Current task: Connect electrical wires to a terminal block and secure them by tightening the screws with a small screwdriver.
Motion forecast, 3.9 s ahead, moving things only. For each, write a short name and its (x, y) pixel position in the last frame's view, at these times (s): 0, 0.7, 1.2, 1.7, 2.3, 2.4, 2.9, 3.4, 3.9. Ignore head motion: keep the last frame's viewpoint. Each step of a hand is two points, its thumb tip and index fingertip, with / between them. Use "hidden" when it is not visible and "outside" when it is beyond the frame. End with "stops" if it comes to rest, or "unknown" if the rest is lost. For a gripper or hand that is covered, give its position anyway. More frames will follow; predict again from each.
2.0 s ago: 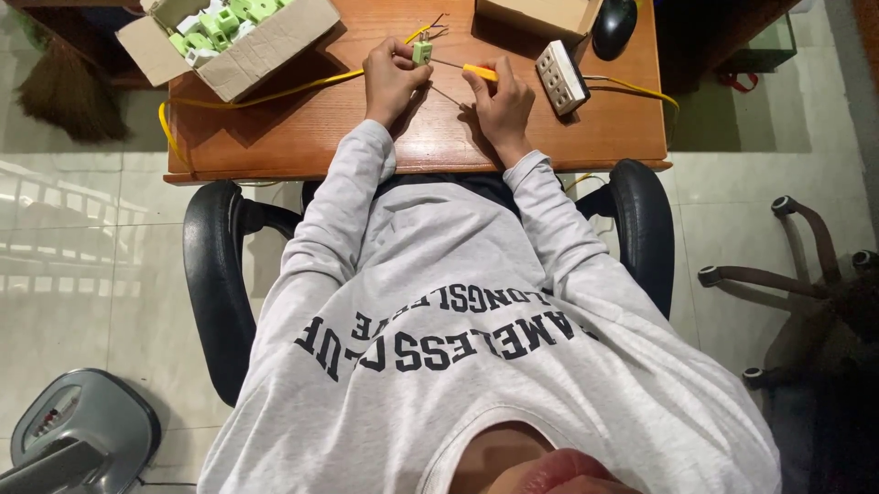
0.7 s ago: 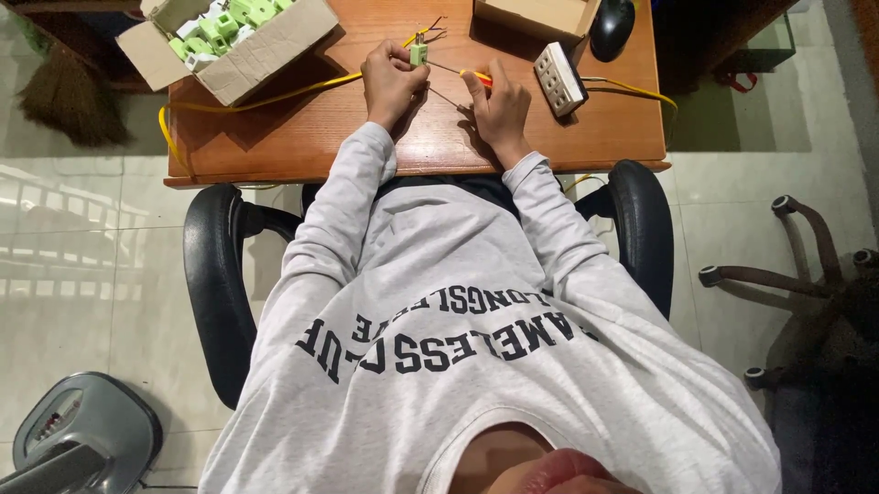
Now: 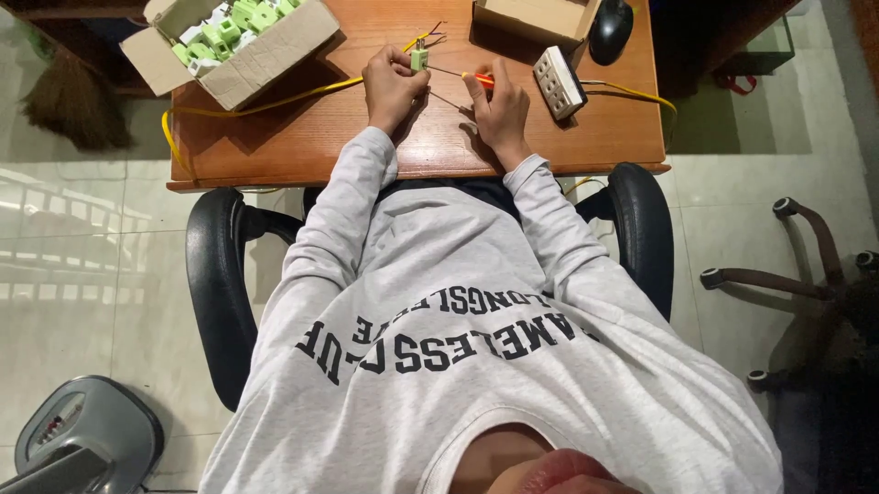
right hand: (466, 73)/(477, 76) (471, 72)/(486, 61) (473, 76)/(484, 62) (470, 73)/(483, 70) (468, 76)/(483, 82) (469, 75)/(479, 67) (468, 76)/(478, 66) (468, 75)/(481, 68) (464, 76)/(482, 81)

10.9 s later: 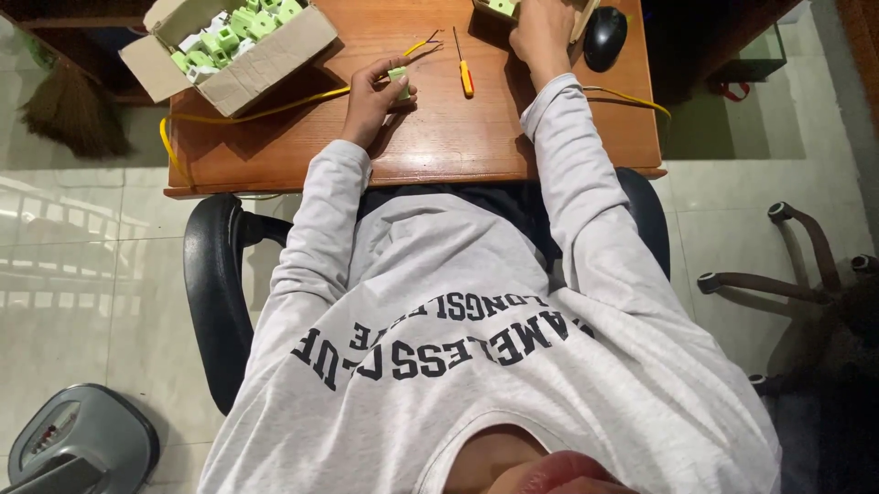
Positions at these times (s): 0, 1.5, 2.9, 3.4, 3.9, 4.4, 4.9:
light green electrical plug: (398, 82) (409, 72) (409, 71) (405, 67) (407, 68) (408, 70) (404, 62)
left hand: (408, 76)/(410, 60) (419, 84)/(412, 62) (417, 83)/(400, 82) (418, 78)/(399, 79) (418, 80)/(401, 81) (416, 81)/(401, 83) (417, 72)/(404, 72)
right hand: (530, 25)/(523, 4) (451, 72)/(449, 64) (466, 61)/(457, 65) (460, 70)/(452, 52) (463, 67)/(466, 70) (462, 67)/(459, 66) (461, 72)/(454, 61)

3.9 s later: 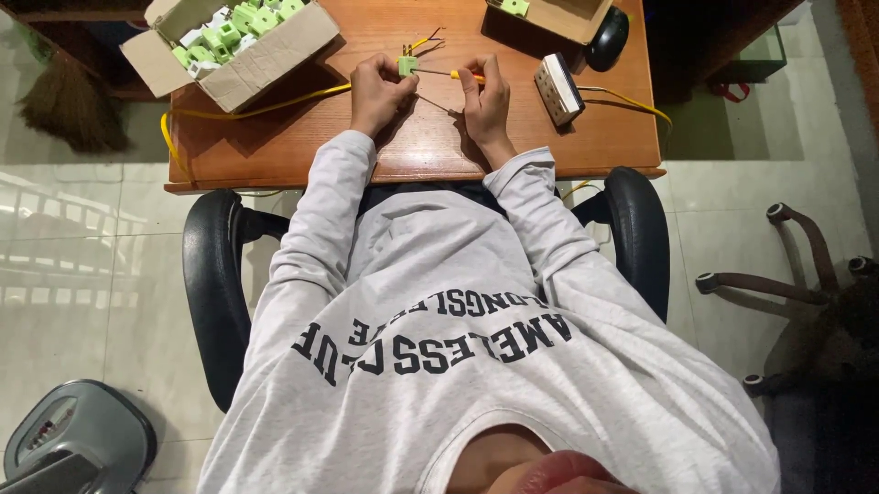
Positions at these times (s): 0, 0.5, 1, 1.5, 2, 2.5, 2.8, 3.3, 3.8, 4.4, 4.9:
small screwdriver with yellow-orange handle: (460, 75) (460, 75) (456, 77) (452, 76) (464, 71) (456, 74) (463, 66) (471, 64) (478, 64) stops
light green electrical plug: (407, 65) (408, 67) (404, 58) (404, 54) (400, 54) (426, 110) (468, 177) (468, 177) (468, 177) (428, 69) (412, 39)
left hand: (417, 77)/(400, 78) (416, 78)/(400, 80) (416, 69)/(404, 69) (416, 65)/(406, 63) (393, 61)/(405, 33) (416, 71)/(414, 40) (434, 109)/(436, 100) (463, 163)/(469, 154) (459, 130)/(464, 123) (426, 78)/(431, 45) (415, 43)/(414, 21)
right hand: (462, 65)/(466, 68) (462, 65)/(458, 63) (461, 70)/(453, 58) (453, 73)/(450, 58) (472, 61)/(465, 50) (458, 70)/(449, 61) (467, 64)/(460, 54) (477, 60)/(468, 51) (485, 58)/(476, 50) (496, 54)/(485, 45) (491, 52)/(479, 47)

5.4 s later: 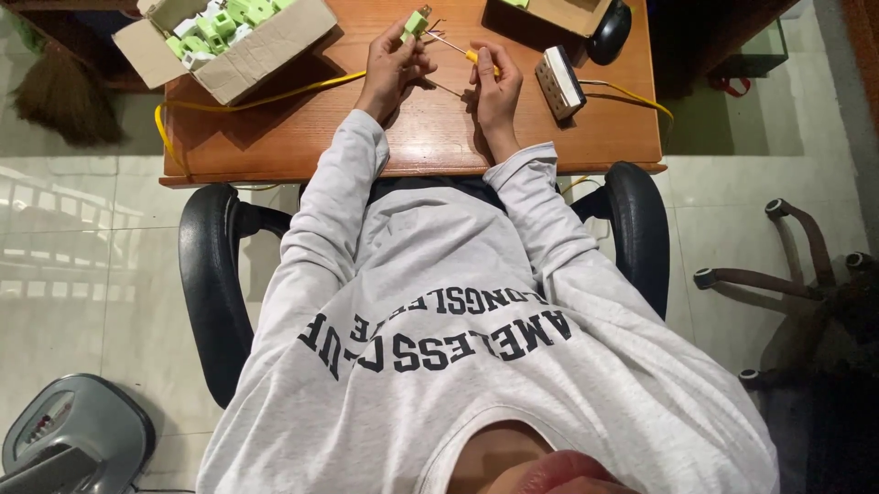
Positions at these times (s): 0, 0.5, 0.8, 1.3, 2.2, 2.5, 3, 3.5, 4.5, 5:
small screwdriver with yellow-orange handle: (474, 58) (470, 58) (470, 59) (468, 61) (465, 69) stops
light green electrical plug: (415, 25) (426, 42) (423, 41) (411, 38) (416, 49) stops
left hand: (413, 30)/(418, 10) (430, 51)/(424, 30) (424, 51)/(426, 28) (424, 50)/(410, 53) (427, 61)/(416, 57) (427, 62)/(417, 60) stops
right hand: (482, 47)/(470, 43) (478, 47)/(466, 43) (476, 48)/(463, 46) (475, 51)/(464, 47) (470, 57)/(466, 45) (472, 60)/(465, 45) (467, 60)/(470, 36) (480, 59)/(479, 38) stops

